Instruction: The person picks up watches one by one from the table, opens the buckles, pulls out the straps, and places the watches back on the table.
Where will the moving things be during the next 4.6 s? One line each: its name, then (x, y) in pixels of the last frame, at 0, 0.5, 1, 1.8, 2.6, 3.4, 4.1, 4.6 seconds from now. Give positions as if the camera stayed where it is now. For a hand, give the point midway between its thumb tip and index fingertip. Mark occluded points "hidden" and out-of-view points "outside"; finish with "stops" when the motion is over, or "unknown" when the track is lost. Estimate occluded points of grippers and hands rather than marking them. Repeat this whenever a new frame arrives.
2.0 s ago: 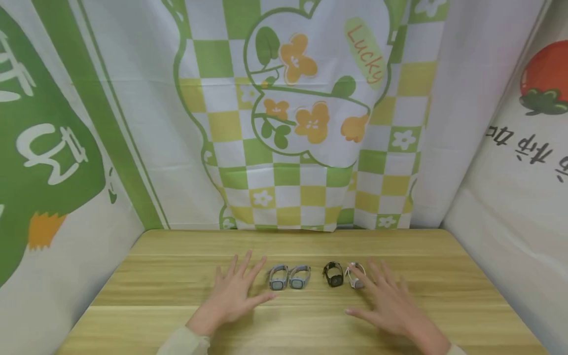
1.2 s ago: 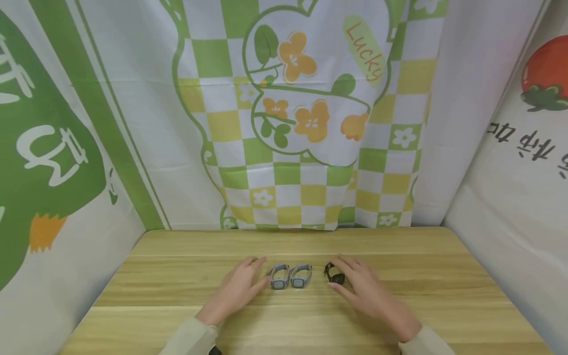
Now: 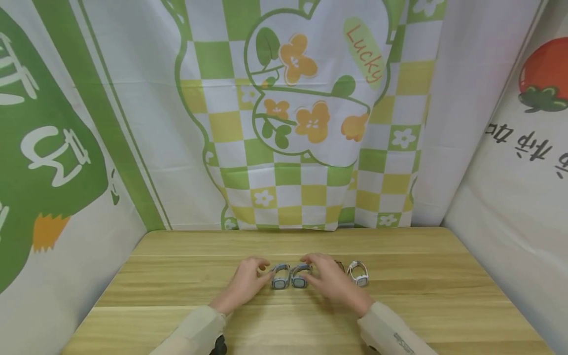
right hand: (293, 266) (285, 262) (280, 260) stops

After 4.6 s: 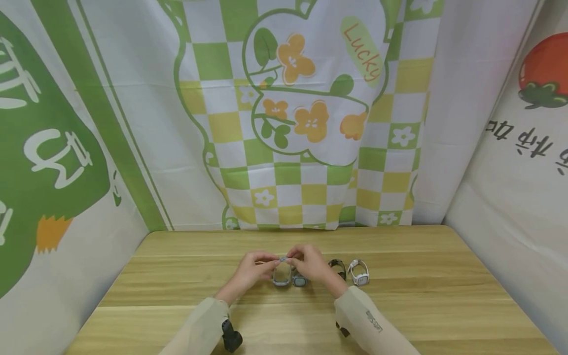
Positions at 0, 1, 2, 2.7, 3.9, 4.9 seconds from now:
left hand: (271, 258) (275, 261) (279, 262) stops

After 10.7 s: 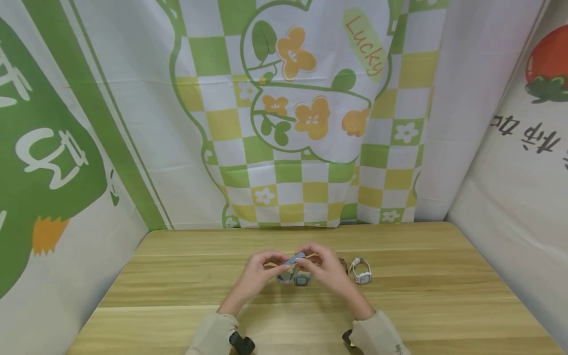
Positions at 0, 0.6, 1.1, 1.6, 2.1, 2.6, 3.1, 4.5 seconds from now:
right hand: (288, 256) (291, 254) (291, 253) (295, 248) stops

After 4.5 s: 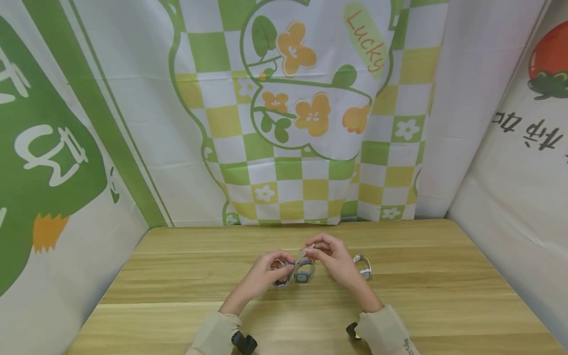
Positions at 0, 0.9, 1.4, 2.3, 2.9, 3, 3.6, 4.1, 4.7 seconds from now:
left hand: (286, 263) (288, 263) (286, 261) (287, 262) (289, 260) (289, 259) (289, 258) (289, 258) (282, 250)

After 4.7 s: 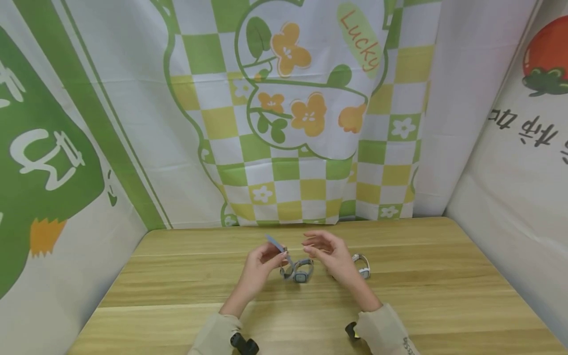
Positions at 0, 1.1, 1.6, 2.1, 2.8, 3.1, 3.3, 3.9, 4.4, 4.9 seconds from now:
blue-gray watch: (286, 262) (290, 258) (290, 259) (291, 259) (292, 260) (293, 260) (293, 260) (293, 259) (297, 264) (298, 265)
right hand: (296, 240) (288, 254) (287, 256) (288, 255) (288, 257) (288, 258) (289, 257) stops

